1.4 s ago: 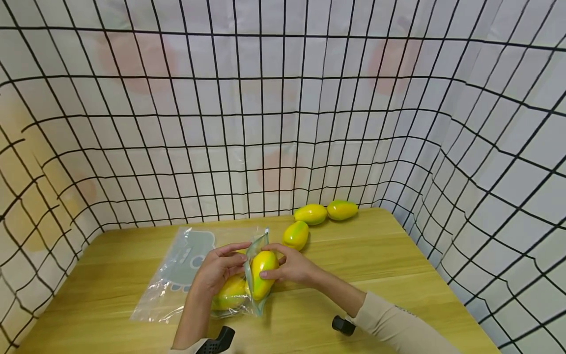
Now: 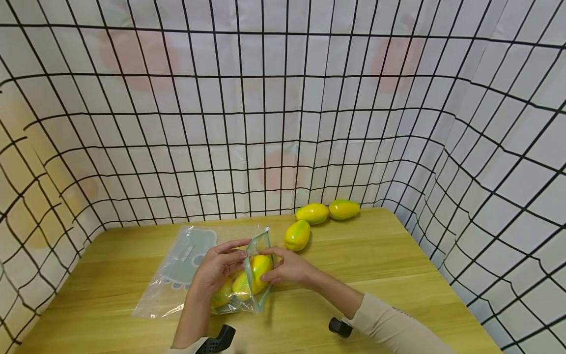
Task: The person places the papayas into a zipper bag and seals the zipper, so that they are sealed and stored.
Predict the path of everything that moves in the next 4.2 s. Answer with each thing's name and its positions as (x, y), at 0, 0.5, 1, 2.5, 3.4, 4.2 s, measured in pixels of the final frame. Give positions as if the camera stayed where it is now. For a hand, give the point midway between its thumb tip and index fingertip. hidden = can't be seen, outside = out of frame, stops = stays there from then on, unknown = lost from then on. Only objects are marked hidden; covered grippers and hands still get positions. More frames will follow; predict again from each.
yellow-green papaya: (253, 276) (249, 278) (245, 279) (229, 290) stops
right hand: (264, 265) (265, 269) (263, 274) (260, 282) (295, 243) (303, 232)

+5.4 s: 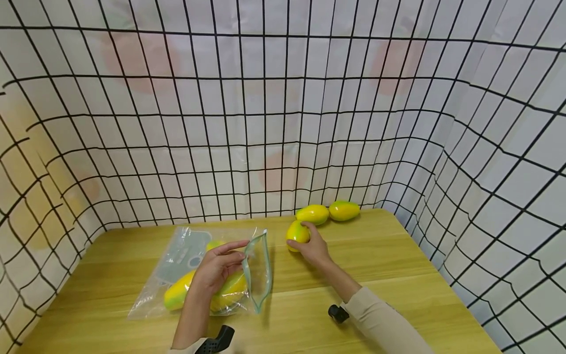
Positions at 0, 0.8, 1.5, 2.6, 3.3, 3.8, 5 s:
yellow-green papaya: (298, 235) (295, 235) (283, 241) (274, 258) (261, 269) (260, 269) (256, 259)
right hand: (298, 231) (298, 232) (289, 239) (278, 254) (271, 262) (270, 264) (264, 254)

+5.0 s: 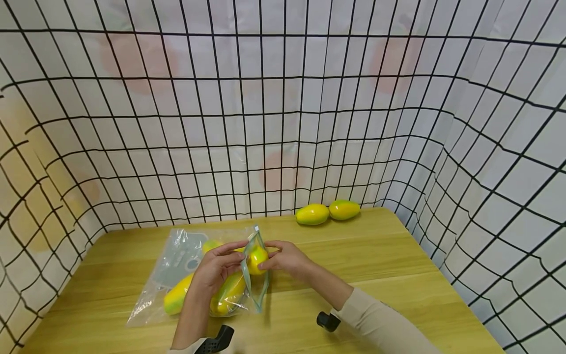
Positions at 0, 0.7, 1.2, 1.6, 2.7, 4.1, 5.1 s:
yellow-green papaya: (256, 260) (254, 259) (252, 260) (249, 258) (245, 257) stops
right hand: (264, 254) (263, 256) (262, 258) (260, 258) (261, 260) (297, 235) (323, 207)

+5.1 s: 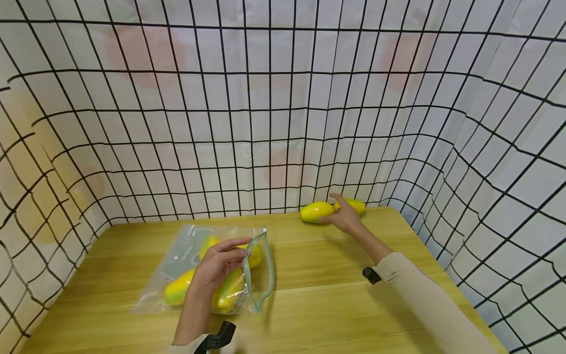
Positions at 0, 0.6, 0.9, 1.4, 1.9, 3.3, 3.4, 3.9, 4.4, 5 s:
yellow-green papaya: (317, 212) (317, 212) (317, 212) (316, 212) (316, 211) (314, 214) (313, 215) (301, 227) (293, 239) (281, 256)
right hand: (329, 206) (326, 198) (325, 201) (324, 207) (323, 209) (323, 214) (322, 215) (312, 226) (303, 239) (291, 254)

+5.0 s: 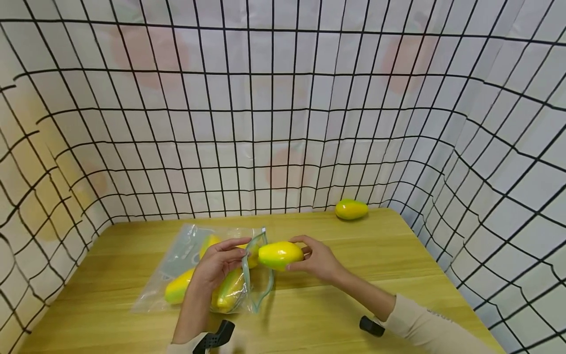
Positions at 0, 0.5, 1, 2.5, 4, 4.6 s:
yellow-green papaya: (281, 256) (274, 268) (272, 273) (266, 279) (251, 286) (242, 290)
right hand: (291, 254) (284, 265) (280, 268) (281, 273) (268, 279) (262, 281)

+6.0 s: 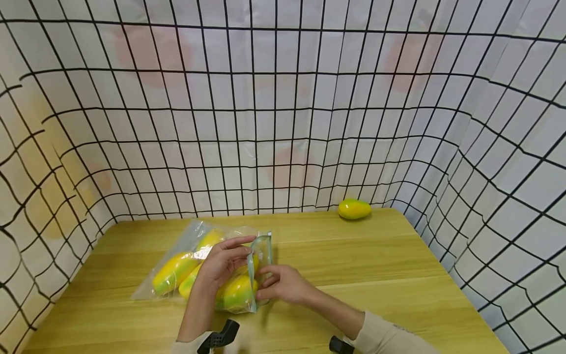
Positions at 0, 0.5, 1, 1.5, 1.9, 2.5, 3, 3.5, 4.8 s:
right hand: (259, 284) (296, 254) (333, 224) (355, 206) (360, 202) (356, 208) (357, 210) (358, 212) (357, 216)

